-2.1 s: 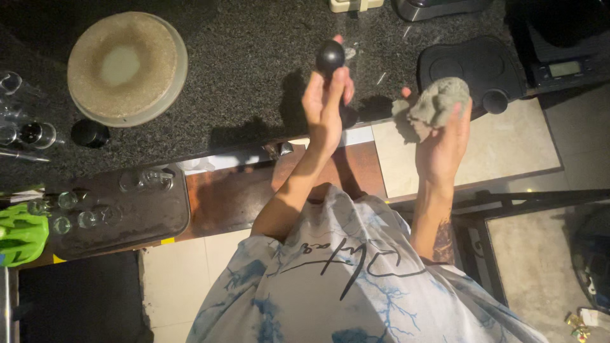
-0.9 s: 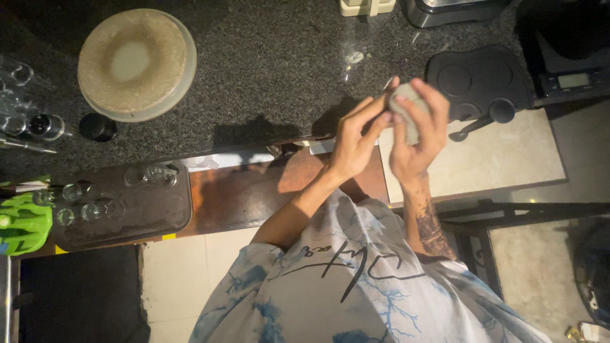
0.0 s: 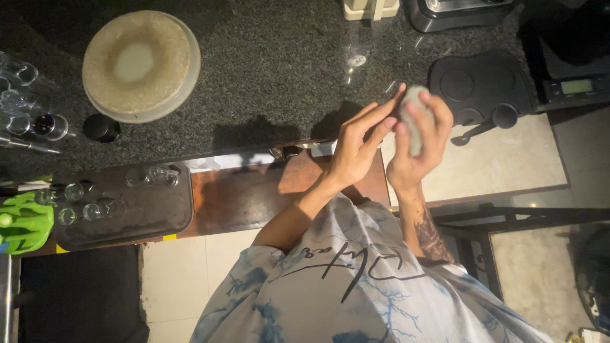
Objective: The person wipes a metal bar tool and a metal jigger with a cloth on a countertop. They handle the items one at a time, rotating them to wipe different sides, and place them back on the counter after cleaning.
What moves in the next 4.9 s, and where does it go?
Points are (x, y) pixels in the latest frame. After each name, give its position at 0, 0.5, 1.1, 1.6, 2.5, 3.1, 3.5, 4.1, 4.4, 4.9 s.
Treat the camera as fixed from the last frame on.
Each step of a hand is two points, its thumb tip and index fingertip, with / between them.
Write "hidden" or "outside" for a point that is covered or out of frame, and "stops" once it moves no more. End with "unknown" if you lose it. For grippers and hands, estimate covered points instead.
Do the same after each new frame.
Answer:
black plastic coffee scoop: (395, 109) (403, 104) (400, 98) (400, 96) (405, 107) (401, 108) (404, 110) (398, 106) (399, 111) (379, 88)
grey-green cloth: (416, 118) (408, 129) (413, 125) (396, 133) (420, 128) (418, 129) (421, 120) (416, 120) stops
left hand: (393, 124)/(398, 92) (400, 122)/(407, 87) (390, 119)/(396, 84) (389, 127)/(395, 78) (399, 127)/(406, 89) (399, 122)/(407, 86) (399, 125)/(407, 96) (394, 121)/(401, 88) (397, 126)/(403, 96) (379, 104)/(367, 65)
right hand: (401, 118)/(411, 102) (407, 123)/(416, 100) (403, 123)/(420, 112) (386, 131)/(395, 120) (415, 125)/(428, 114) (415, 123)/(428, 112) (407, 123)/(434, 98) (409, 119)/(425, 96) (414, 120)/(422, 97) (401, 123)/(420, 101)

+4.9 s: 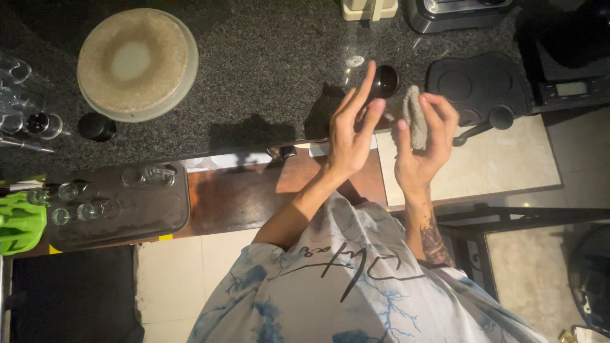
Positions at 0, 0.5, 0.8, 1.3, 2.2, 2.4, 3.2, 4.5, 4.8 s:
black plastic coffee scoop: (379, 87) (386, 96) (393, 103) (386, 113) (393, 117) (386, 115) (387, 114) (299, 80) (286, 81)
grey-green cloth: (413, 118) (405, 113) (415, 117) (411, 124) (414, 136) (416, 127) (411, 133) (327, 64) (318, 44)
left hand: (380, 103)/(368, 64) (386, 114)/(381, 83) (385, 114)/(387, 88) (393, 120)/(398, 92) (398, 129)/(407, 103) (393, 124)/(399, 96) (389, 126)/(396, 99) (305, 91)/(280, 60) (291, 86)/(262, 64)
right hand: (401, 122)/(420, 100) (395, 112)/(416, 97) (398, 108)/(413, 96) (395, 115)/(408, 99) (424, 116)/(416, 104) (397, 128)/(400, 113) (414, 118)/(404, 105) (320, 81)/(352, 41) (350, 95)/(363, 70)

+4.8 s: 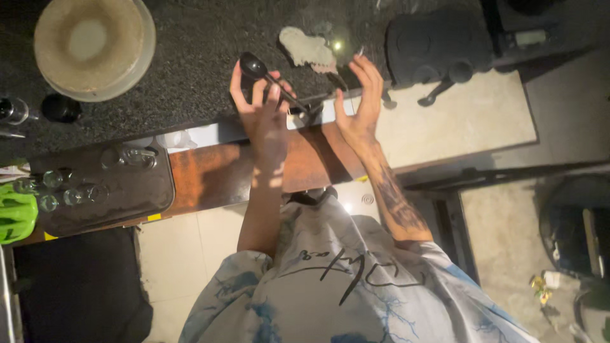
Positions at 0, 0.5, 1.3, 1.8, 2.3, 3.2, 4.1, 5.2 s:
black plastic coffee scoop: (269, 81) (375, 105) (429, 78) (400, 88) (394, 102) (396, 107) (394, 106) (357, 150)
left hand: (275, 88)/(240, 61) (360, 102)/(357, 94) (420, 87)/(428, 69) (390, 104)/(401, 86) (396, 115)/(393, 101) (399, 115)/(394, 104) (394, 117)/(392, 99) (149, 163)/(114, 165)
right hand: (340, 90)/(353, 63) (378, 109)/(392, 93) (423, 85)/(431, 74) (398, 94)/(420, 80) (407, 106)/(409, 97) (415, 103)/(425, 105) (420, 103)/(435, 107) (199, 146)/(194, 122)

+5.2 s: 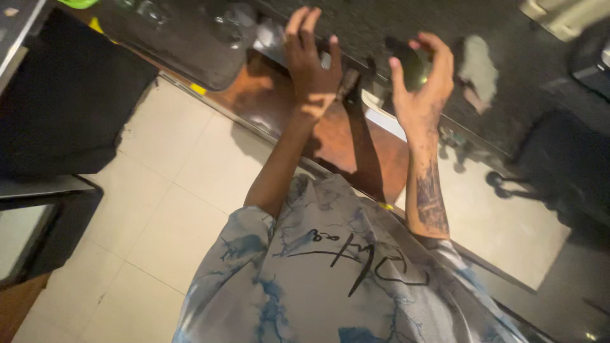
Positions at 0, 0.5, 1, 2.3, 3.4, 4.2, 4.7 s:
grey-green cloth: (478, 72) (478, 72) (478, 72) (504, 144) (520, 149) (523, 173) (513, 164)
black cylindrical tamper with metal base: outside outside outside (478, 116) (493, 135) (493, 171) (500, 184)
left hand: (333, 36)/(315, 11) outside outside (487, 124)/(490, 104) (495, 155)/(498, 116) (484, 189)/(501, 151) (497, 153)/(530, 149)
right hand: (394, 61)/(424, 38) outside outside (499, 154)/(528, 137) (527, 159)/(541, 135) (481, 164)/(525, 159) (489, 186)/(523, 170)

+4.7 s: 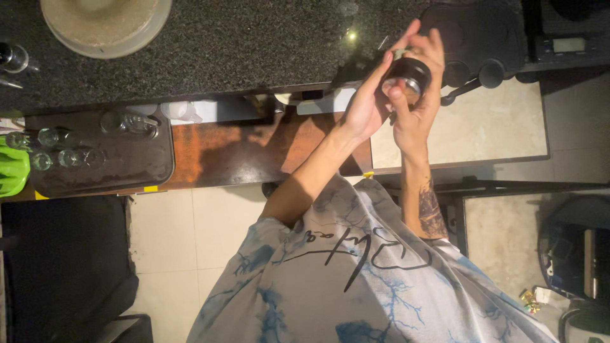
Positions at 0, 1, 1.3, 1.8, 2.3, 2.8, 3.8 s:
grey-green cloth: (401, 56) (405, 69) (406, 94) (401, 78) (393, 78) (392, 91) (397, 98)
black cylindrical tamper with metal base: (406, 79) (422, 75) (432, 70) (426, 72) (414, 70) (404, 63) (416, 63)
left hand: (384, 58)/(408, 35) (409, 84)/(413, 69) (412, 101)/(415, 90) (408, 83)/(397, 61) (397, 86)/(389, 69) (392, 95)/(387, 75) (397, 93)/(393, 69)
right hand: (391, 89)/(407, 56) (438, 74)/(422, 65) (460, 64)/(437, 55) (438, 73)/(427, 61) (435, 72)/(418, 50) (417, 71)/(408, 48) (418, 75)/(446, 39)

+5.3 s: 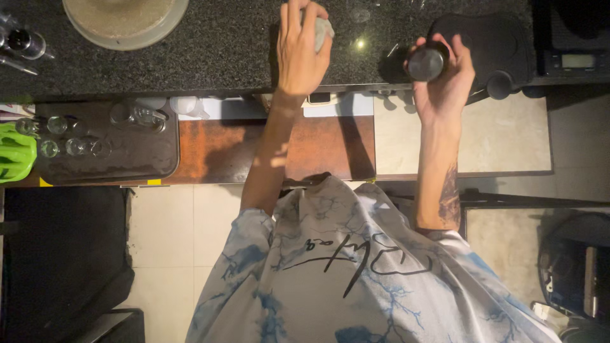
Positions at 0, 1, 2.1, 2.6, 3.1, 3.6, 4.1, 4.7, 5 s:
grey-green cloth: (319, 33) (326, 27) (256, 61) (256, 61) (256, 61) (256, 61) (256, 61) (417, 72) (426, 84)
black cylindrical tamper with metal base: (427, 62) (402, 35) (355, 59) stops
small metal jigger: (31, 45) (31, 45) (31, 45) (31, 45) (31, 45) (82, 51) (270, 40) (359, 69) (350, 74)
left hand: (327, 31)/(322, 16) (343, 34)/(343, 19) (236, 67)/(221, 51) (99, 81)/(55, 76) (64, 64)/outside (82, 72)/(21, 40) (245, 51)/(231, 26) (363, 73)/(363, 54) (358, 82)/(356, 61)
right hand: (460, 39)/(439, 38) (377, 46)/(399, 12) (297, 46)/(303, 19) (175, 47)/(178, 5) (88, 34)/outside (97, 37)/outside (361, 50)/(413, 16) (410, 65)/(432, 45) (410, 78)/(425, 66)

